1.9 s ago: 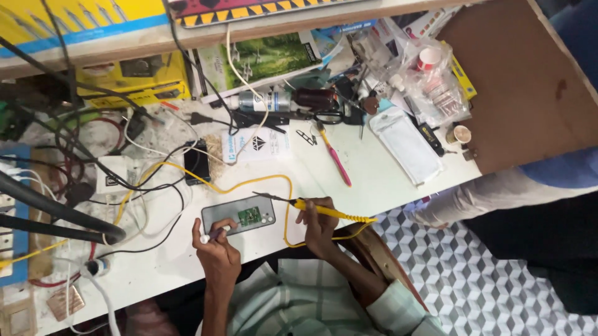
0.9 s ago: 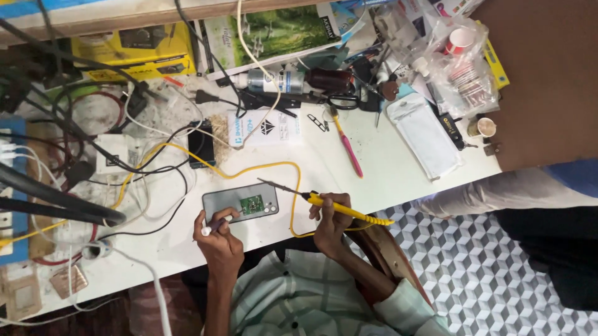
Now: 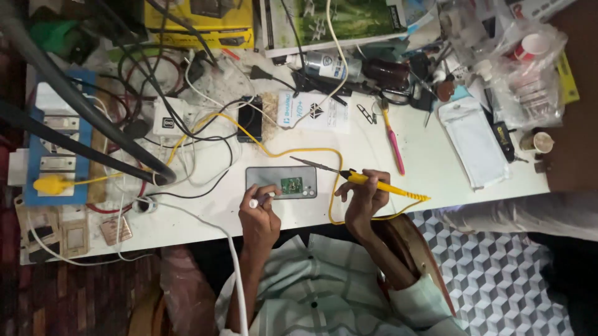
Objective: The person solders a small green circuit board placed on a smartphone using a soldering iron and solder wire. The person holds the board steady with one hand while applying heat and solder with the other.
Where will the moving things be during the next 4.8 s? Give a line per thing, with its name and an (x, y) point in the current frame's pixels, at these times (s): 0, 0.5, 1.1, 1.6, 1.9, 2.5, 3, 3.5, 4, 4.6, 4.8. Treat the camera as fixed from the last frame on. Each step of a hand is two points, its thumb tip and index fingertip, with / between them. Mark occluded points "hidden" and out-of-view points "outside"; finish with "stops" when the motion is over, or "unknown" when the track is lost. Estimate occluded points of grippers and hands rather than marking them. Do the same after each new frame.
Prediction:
yellow soldering iron: (364, 180) (357, 171) (364, 182) (366, 189) (363, 189) (364, 189) (364, 191) (360, 191) (343, 171) (364, 191) (368, 189)
small purple screwdriver with white cap: (263, 199) (267, 201) (265, 197) (268, 202) (267, 203) stops
left hand: (267, 196)/(256, 188) (271, 197)/(272, 190) (271, 195)/(262, 187) (272, 198)/(278, 192) (273, 197)/(276, 193) (274, 196)/(265, 190) (278, 195)/(270, 192) (280, 201)/(282, 193) (276, 202)/(281, 196) (276, 200)/(266, 195) (275, 199)/(269, 194)
right hand: (375, 178)/(364, 174) (361, 166)/(352, 164) (361, 179)/(357, 178) (368, 181)/(360, 186) (364, 181)/(355, 186) (369, 182)/(361, 187) (366, 183)/(359, 188) (350, 179)/(348, 185) (320, 170)/(321, 162) (366, 186)/(363, 187) (373, 186)/(366, 187)

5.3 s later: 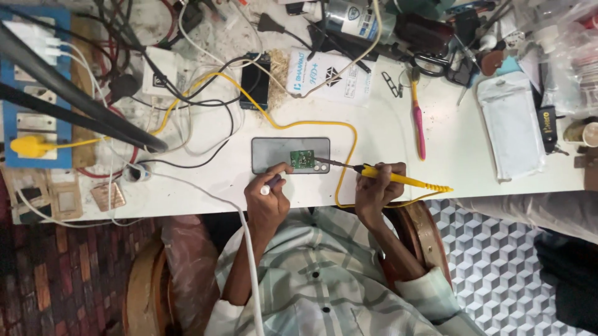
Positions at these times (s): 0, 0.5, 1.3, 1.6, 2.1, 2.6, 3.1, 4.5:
yellow soldering iron: (383, 175) (384, 175) (382, 172) (383, 171) (384, 169) (395, 168) (392, 168) (363, 172)
left hand: (280, 176)/(270, 171) (280, 174)/(275, 171) (282, 173)/(284, 171) (282, 174)/(285, 172) (281, 174)/(286, 170) (281, 175)/(284, 172) (282, 174)/(273, 172) (282, 172)/(289, 167)
right hand: (389, 166)/(381, 170) (390, 165)/(383, 170) (390, 163)/(381, 169) (390, 163)/(382, 170) (393, 161)/(385, 165) (407, 161)/(399, 163) (402, 162)/(394, 163) (328, 156)/(337, 153)

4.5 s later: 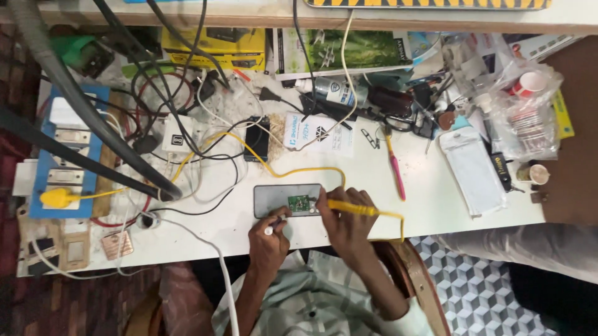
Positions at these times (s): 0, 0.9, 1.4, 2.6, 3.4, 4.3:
yellow soldering iron: (348, 207) (346, 211) (338, 228) (350, 227) (367, 225) (374, 213)
right hand: (318, 196)/(325, 193) (321, 202)/(326, 200) (313, 215)/(319, 209) (327, 210)/(329, 216) (358, 211)/(354, 209) (378, 203)/(364, 208)

